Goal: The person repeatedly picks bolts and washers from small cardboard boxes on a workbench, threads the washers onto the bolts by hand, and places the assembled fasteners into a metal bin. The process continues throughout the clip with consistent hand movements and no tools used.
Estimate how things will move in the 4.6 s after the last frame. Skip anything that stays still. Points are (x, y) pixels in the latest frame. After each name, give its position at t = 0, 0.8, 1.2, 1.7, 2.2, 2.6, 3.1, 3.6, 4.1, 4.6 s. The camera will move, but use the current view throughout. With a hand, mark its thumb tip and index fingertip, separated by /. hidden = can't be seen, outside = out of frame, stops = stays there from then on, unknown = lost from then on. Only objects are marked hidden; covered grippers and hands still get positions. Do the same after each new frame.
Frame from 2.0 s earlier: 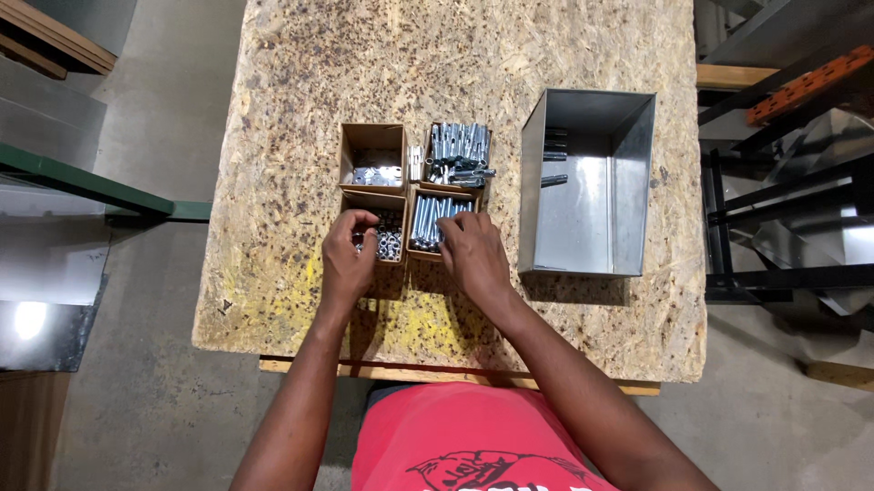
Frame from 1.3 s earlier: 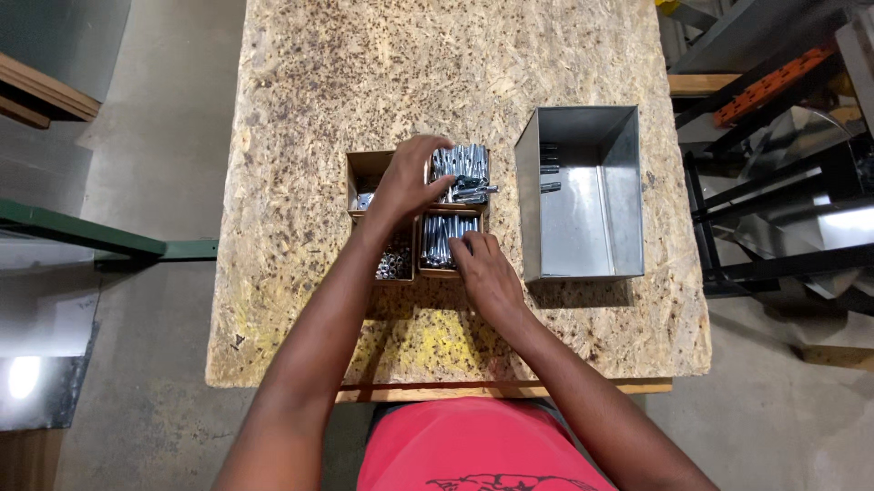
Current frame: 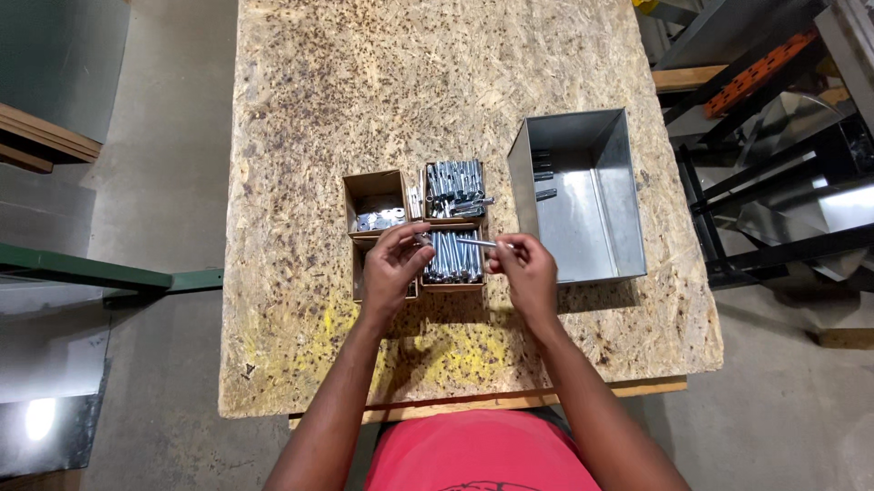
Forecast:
steel bolt: (479, 243) (491, 259) (492, 285) (472, 306) (470, 315) (480, 318) (465, 314) (475, 304) (480, 312) (473, 319)
metal anchor sleeve: (421, 239) (460, 247) (488, 288) (474, 307) (472, 316) (482, 318) (468, 314) (475, 304) (480, 312) (473, 319)
flat steel washer: hidden hidden hidden hidden hidden hidden hidden (453, 282) (465, 310) (457, 317)
left hand: (434, 253)/(427, 228) (466, 256)/(448, 226) (484, 297)/(483, 277) (390, 268)/(387, 259) (396, 210)/(396, 207) (385, 209)/(389, 210) (399, 213)/(393, 216) (446, 274)/(443, 278) (457, 313)/(455, 318) (447, 309)/(450, 315)
right hand: (503, 247)/(502, 240) (506, 267)/(507, 257) (514, 273)/(494, 265) (496, 301)/(478, 297) (493, 309)/(472, 306) (502, 314)/(484, 308) (488, 310)/(469, 304) (496, 306)/(480, 296) (497, 314)/(482, 305) (492, 322)/(478, 313)

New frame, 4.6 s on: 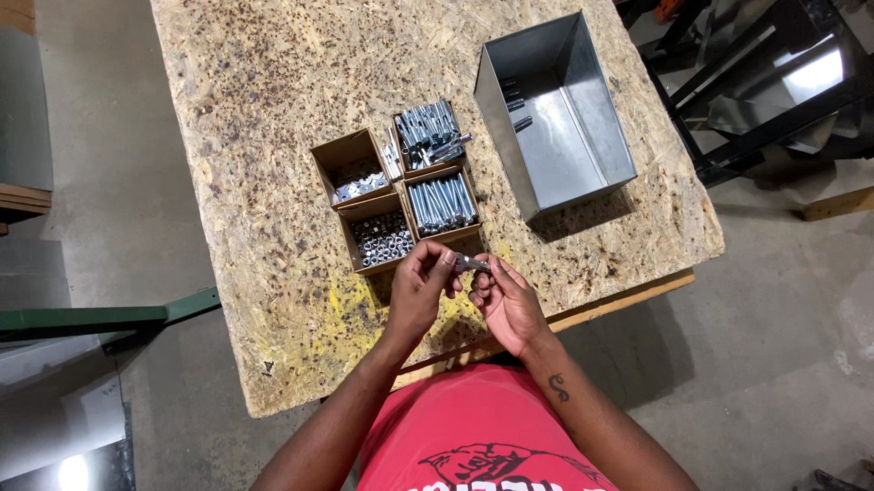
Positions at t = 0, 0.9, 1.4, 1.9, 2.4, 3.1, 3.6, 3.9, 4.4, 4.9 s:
steel bolt: (475, 265) (465, 288) (459, 293) (486, 278) (477, 279) (469, 294) (478, 285) stops
metal anchor sleeve: (475, 265) (467, 288) (460, 293) (487, 278) (479, 279) (469, 294) (478, 285) (482, 293) stops
flat steel washer: (460, 262) (456, 286) (449, 291) (474, 275) (461, 279) (449, 295) (459, 286) hidden hidden hidden
small hex nut: hidden hidden hidden (442, 274) (448, 284) (444, 298) (453, 291) (456, 293) (461, 295) (467, 298)
left hand: (448, 256)/(452, 262) (397, 234)/(400, 234) (405, 230)/(402, 226) (438, 283)/(441, 271) (451, 294)/(449, 283) (439, 303)/(441, 303) (453, 300)/(452, 292) (466, 307)/(465, 304) (463, 304)/(463, 294) (476, 303)/(480, 296)
right hand: (494, 262)/(479, 257) (479, 283)/(465, 279) (473, 290)/(458, 286) (503, 274)/(490, 271) (499, 273)/(483, 271) (503, 287)/(481, 283) (506, 280)/(488, 276) (499, 285)/(484, 284) (491, 290)/(476, 286) (500, 288)/(485, 285)

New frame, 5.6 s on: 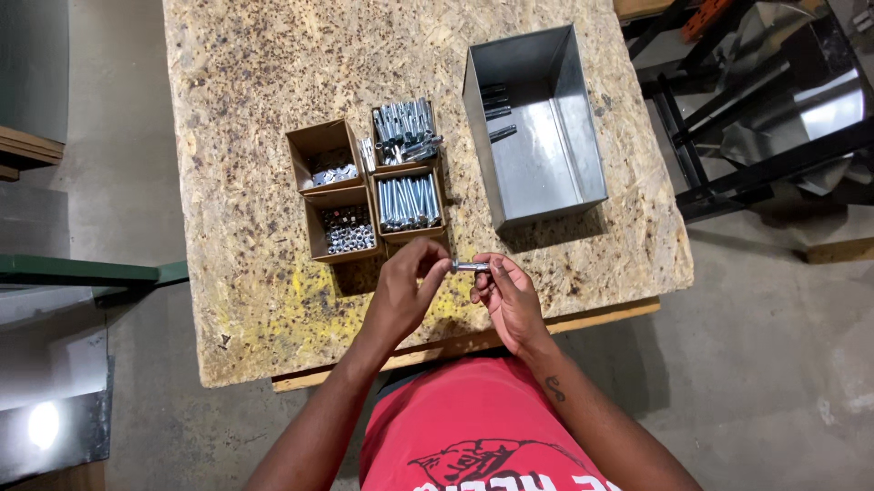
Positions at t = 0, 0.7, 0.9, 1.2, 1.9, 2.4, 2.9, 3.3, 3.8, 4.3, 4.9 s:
steel bolt: (472, 266) (482, 254) (488, 258) (497, 270) (512, 287) (511, 160) (491, 150) (486, 145) (501, 138) stops
metal anchor sleeve: (472, 266) (481, 255) (488, 259) (497, 271) (511, 288) (510, 161) (488, 151) (486, 145) (501, 138) hidden hidden
flat steel washer: (455, 266) hidden hidden hidden hidden (499, 162) hidden hidden hidden hidden hidden
small hex nut: (451, 266) (467, 253) (473, 255) (479, 232) (489, 188) (496, 163) hidden hidden hidden hidden hidden
left hand: (445, 261)/(445, 260) (462, 261)/(466, 254) (468, 262)/(472, 258) (484, 273)/(487, 272) (495, 295)/(498, 293) (487, 303)/(494, 290) (479, 322)/(488, 311) (475, 310)/(483, 301) (421, 293)/(428, 285) (374, 258)/(378, 250) (385, 158)/(385, 144)
right hand: (493, 260)/(476, 257) (500, 244)/(481, 247) (507, 243)/(486, 250) (506, 248)/(502, 270) (507, 276)/(521, 296) (517, 166)/(517, 158) (493, 153)/(493, 146) (494, 146)/(497, 139) (499, 144)/(501, 130) (428, 238)/(419, 219) (430, 218)/(426, 212)

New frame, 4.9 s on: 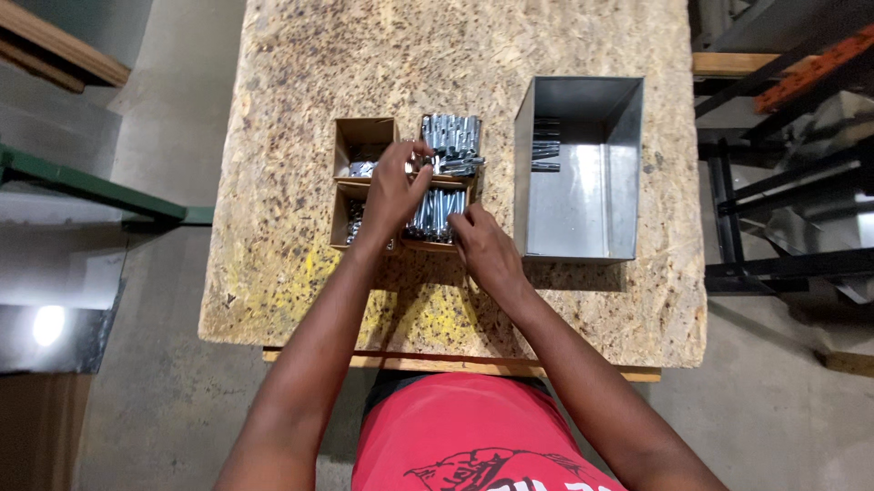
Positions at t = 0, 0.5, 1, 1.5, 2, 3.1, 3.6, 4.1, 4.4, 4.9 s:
steel bolt: hidden hidden hidden (464, 201) (454, 225) (465, 260) (491, 277) (492, 275) (490, 270) (481, 276)
metal anchor sleeve: hidden (436, 128) (415, 134) (373, 196) (415, 236) (466, 261) (493, 279) (493, 277) (493, 271) (482, 278)
left hand: (428, 167)/(430, 153) (439, 155)/(453, 114) (422, 135)/(426, 125) (361, 195)/(385, 203) (411, 227)/(428, 239) (392, 155)/(395, 152) (380, 149)/(381, 154) (384, 146)/(386, 151) (459, 230)/(461, 239) (468, 255)/(467, 257)
right hand: (456, 235)/(454, 228) (461, 234)/(461, 230) (447, 230)/(451, 226) (484, 209)/(472, 202) (491, 210)/(470, 213) (479, 259)/(465, 257) (504, 275)/(492, 274) (505, 273)/(492, 271) (500, 267)/(489, 268) (490, 271)/(479, 270)

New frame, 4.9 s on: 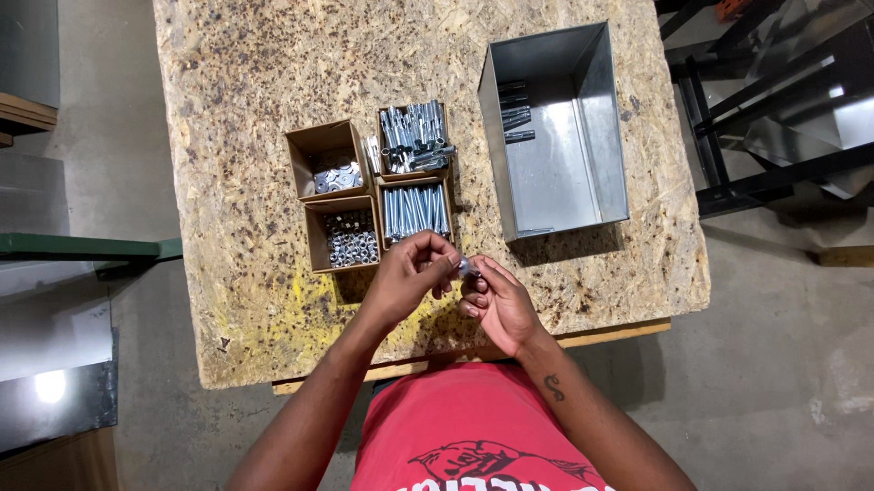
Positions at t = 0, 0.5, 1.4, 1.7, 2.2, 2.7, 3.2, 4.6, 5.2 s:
steel bolt: (471, 270) (477, 277) (482, 287) (493, 287) (503, 292) (509, 293) (507, 290) (509, 287) (516, 287)
metal anchor sleeve: (472, 271) (477, 280) (483, 290) (494, 292) (504, 292) (511, 293) (507, 290) (510, 287) (517, 287)
flat steel washer: (463, 266) (473, 266) (477, 277) (487, 279) (494, 286) (498, 288) hidden (494, 282) hidden
left hand: (453, 257)/(453, 258) (349, 235)/(351, 224) (356, 231)/(359, 227) (359, 229)/(359, 220) (490, 290)/(494, 281) (499, 286)/(507, 281) (503, 295)/(508, 289) (511, 295)/(523, 273) (512, 291)/(507, 275)
right hand: (480, 263)/(468, 264) (484, 266)/(473, 264) (489, 278)/(477, 275) (499, 280)/(489, 277) (508, 281)/(496, 284) (513, 282)/(501, 283) (510, 283)/(499, 283) (514, 278)/(499, 277) (521, 277)/(507, 277)

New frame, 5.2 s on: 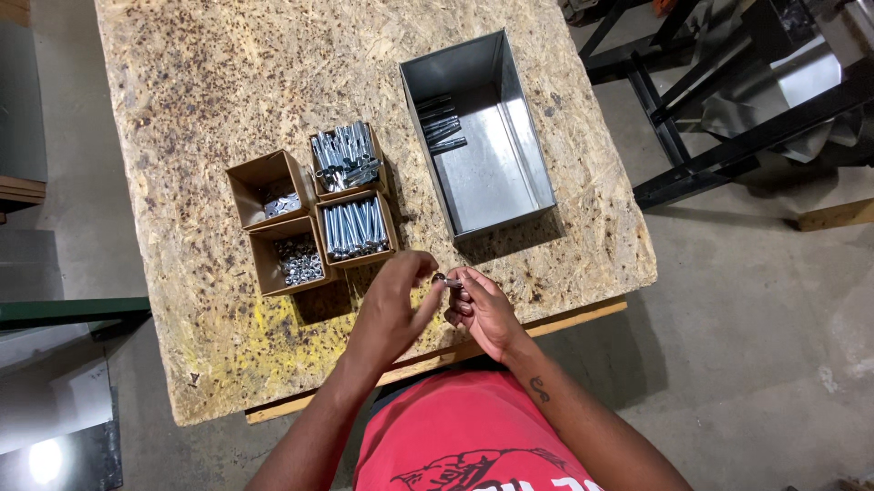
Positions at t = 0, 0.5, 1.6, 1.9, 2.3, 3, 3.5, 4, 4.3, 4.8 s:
steel bolt: (452, 282) (453, 291) (462, 201) (461, 160) (443, 164) (442, 156) stops
metal anchor sleeve: (453, 282) hidden (462, 201) (461, 160) (443, 164) (442, 156) stops
flat steel washer: hidden hidden (457, 191) (450, 160) hidden hidden hidden hidden hidden hidden
steel bolt: hidden hidden hidden hidden hidden (377, 216) (440, 244) (416, 238) (391, 245) hidden
metal anchor sleeve: hidden hidden hidden hidden hidden hidden hidden (362, 204) (372, 239) hidden
left hand: (440, 285)/(436, 271) (448, 297)/(449, 293) (375, 250)/(376, 236) (363, 255)/(371, 243) (369, 253)/(371, 243) (369, 251)/(369, 240) (377, 173)/(372, 163) (360, 209)/(367, 196) (373, 243)/(379, 227) (391, 276)/(398, 261)
right hand: (461, 274)/(450, 276) (458, 278)/(450, 294) (471, 212)/(467, 219) (470, 169)/(468, 161) (453, 166)/(450, 161) (410, 217)/(393, 221) (431, 240)/(425, 246) (417, 245)/(404, 228) (394, 245)/(382, 234) (397, 268)/(388, 262)

